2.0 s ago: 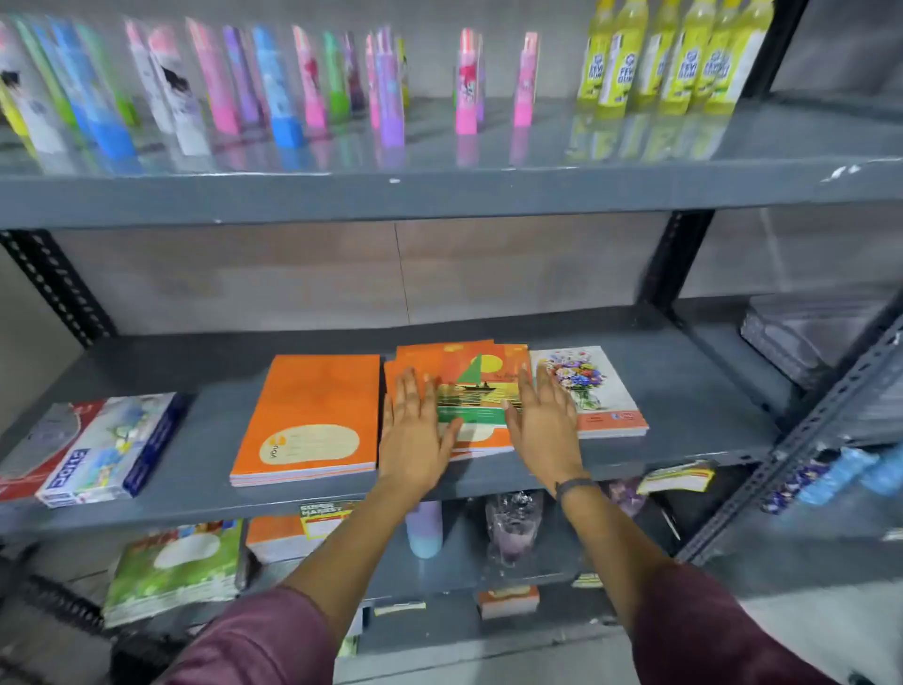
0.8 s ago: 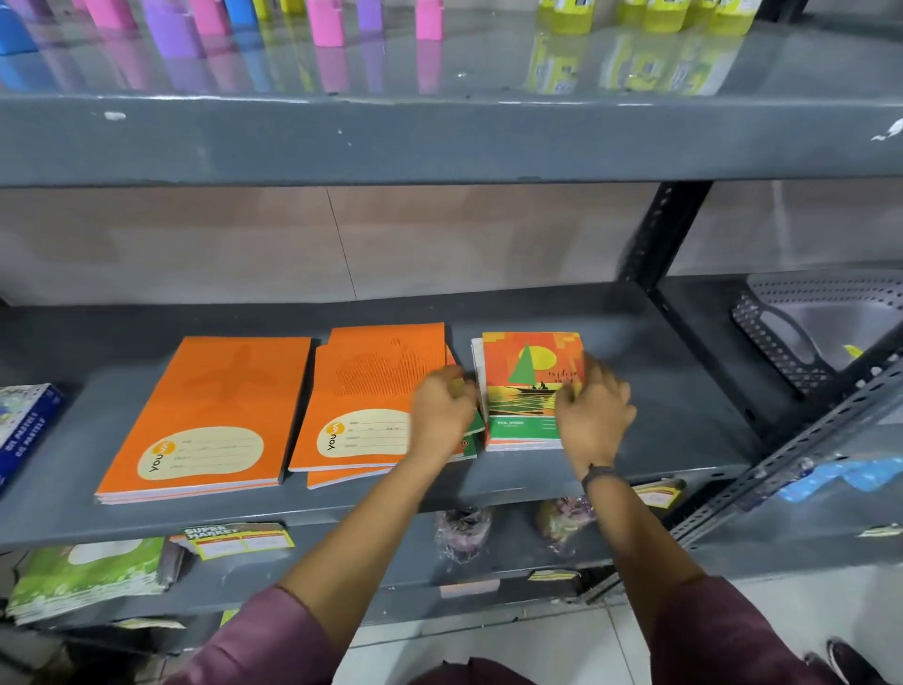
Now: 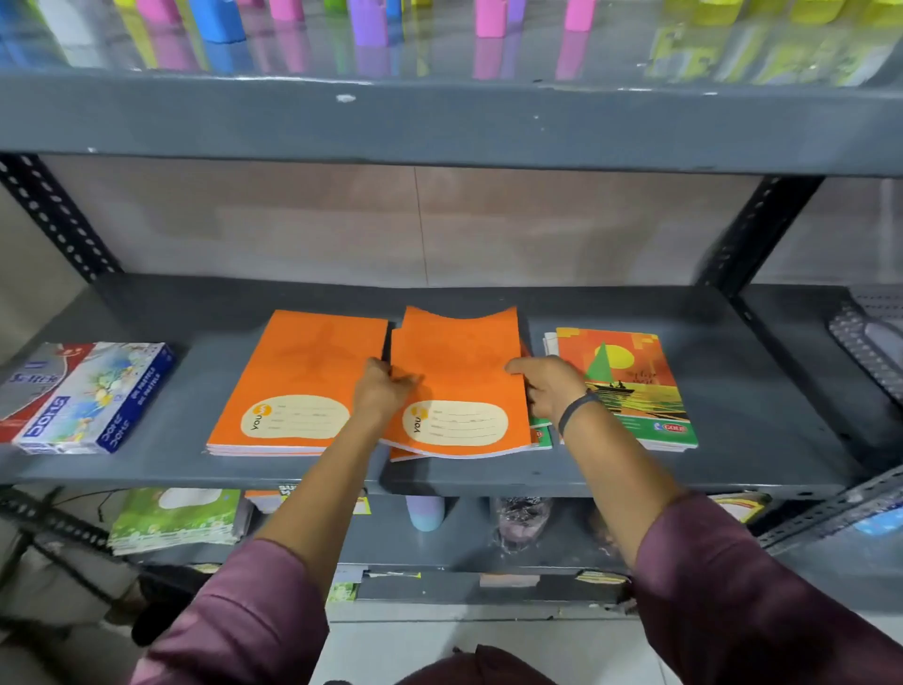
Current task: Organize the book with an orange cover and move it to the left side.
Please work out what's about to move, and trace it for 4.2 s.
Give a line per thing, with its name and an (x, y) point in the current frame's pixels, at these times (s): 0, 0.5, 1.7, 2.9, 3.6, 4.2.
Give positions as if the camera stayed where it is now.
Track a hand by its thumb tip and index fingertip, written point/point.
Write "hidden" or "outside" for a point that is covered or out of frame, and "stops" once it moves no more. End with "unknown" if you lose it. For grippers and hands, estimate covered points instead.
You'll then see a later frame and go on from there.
orange notebook: (457, 381) (309, 369) (293, 379) (293, 379) (293, 379) hidden
colorful sailboat notebook: hidden (489, 380) (482, 366) (620, 393) stops
orange notebook: hidden (441, 391) (441, 391) (460, 384) (404, 343) (307, 374)
left hand: (420, 375)/(396, 374) (259, 365)/(237, 375) (444, 350)/(448, 355) (435, 387)/(414, 380) (363, 362)/(359, 343) (247, 376)/(229, 359)
right hand: (503, 372)/(498, 368) (363, 396)/(364, 381) (510, 337)/(525, 323) (499, 390)/(515, 370) (459, 364)/(461, 364) (361, 377)/(395, 392)

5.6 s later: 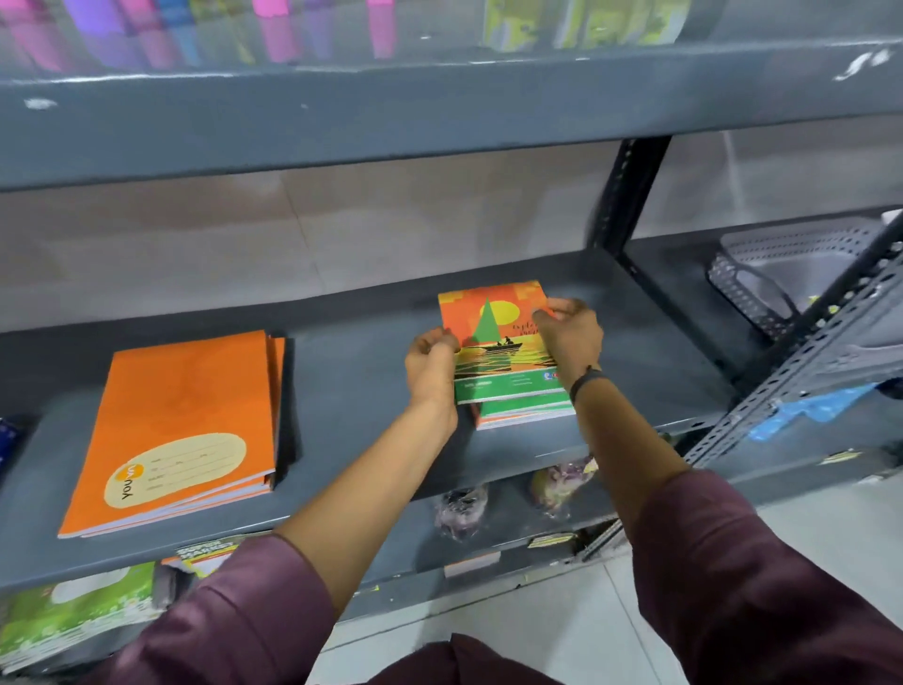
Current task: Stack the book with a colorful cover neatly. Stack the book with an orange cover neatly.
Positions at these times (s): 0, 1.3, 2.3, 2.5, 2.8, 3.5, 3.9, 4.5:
colorful sailboat notebook: (501, 340) (519, 355) stops
left hand: (457, 344)/(449, 337) (514, 433)/(479, 376) (504, 423)/(483, 387) (504, 424)/(483, 387) (510, 396)/(495, 377) (315, 371)/(329, 364) (57, 446)/(74, 458) (106, 538)/(131, 458)
right hand: (538, 313)/(541, 309) (557, 423)/(549, 378) (562, 413)/(570, 388) (563, 416)/(567, 385) (563, 416)/(556, 380) (421, 351)/(416, 350) (262, 396)/(255, 411) (219, 504)/(255, 431)

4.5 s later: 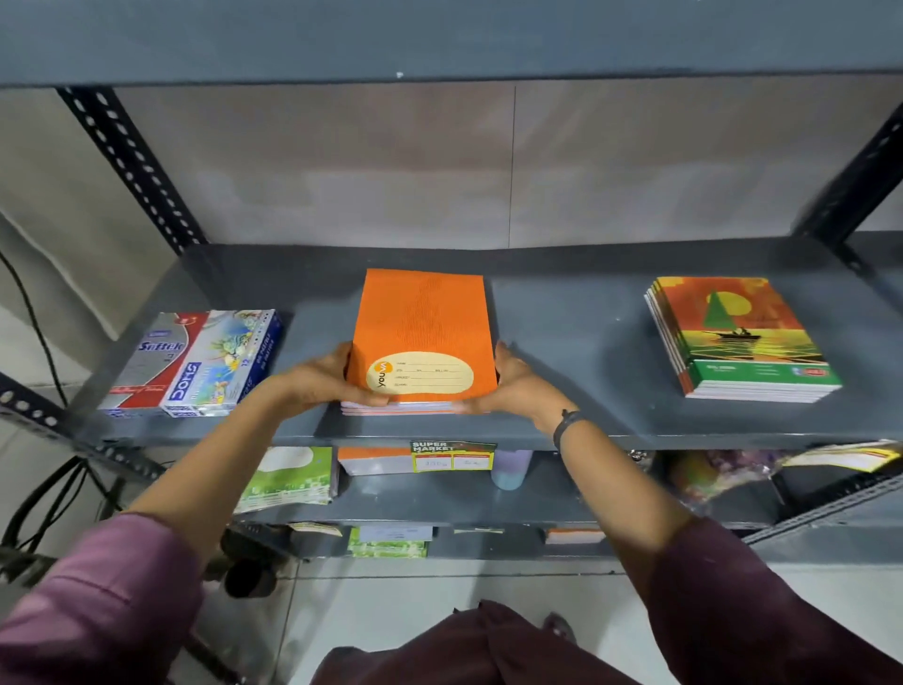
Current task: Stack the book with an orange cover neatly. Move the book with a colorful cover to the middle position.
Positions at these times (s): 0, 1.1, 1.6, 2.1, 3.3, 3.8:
orange notebook: (422, 333) (419, 332) (467, 332) (488, 329) (506, 330) (506, 330)
colorful sailboat notebook: (739, 331) (739, 331) (739, 331) (739, 331) (666, 328) (627, 325)
stack of orange notebooks: (419, 408) (416, 409) (467, 407) (498, 403) stops
left hand: (386, 415)/(375, 360) (370, 425)/(352, 366) (424, 419)/(408, 367) (469, 396)/(415, 329) (668, 349)/(647, 346) (626, 345)/(594, 346)
right hand: (456, 411)/(473, 357) (465, 422)/(481, 384) (518, 421)/(529, 388) (559, 377)/(579, 347) (726, 321)/(705, 345) (683, 321)/(664, 337)

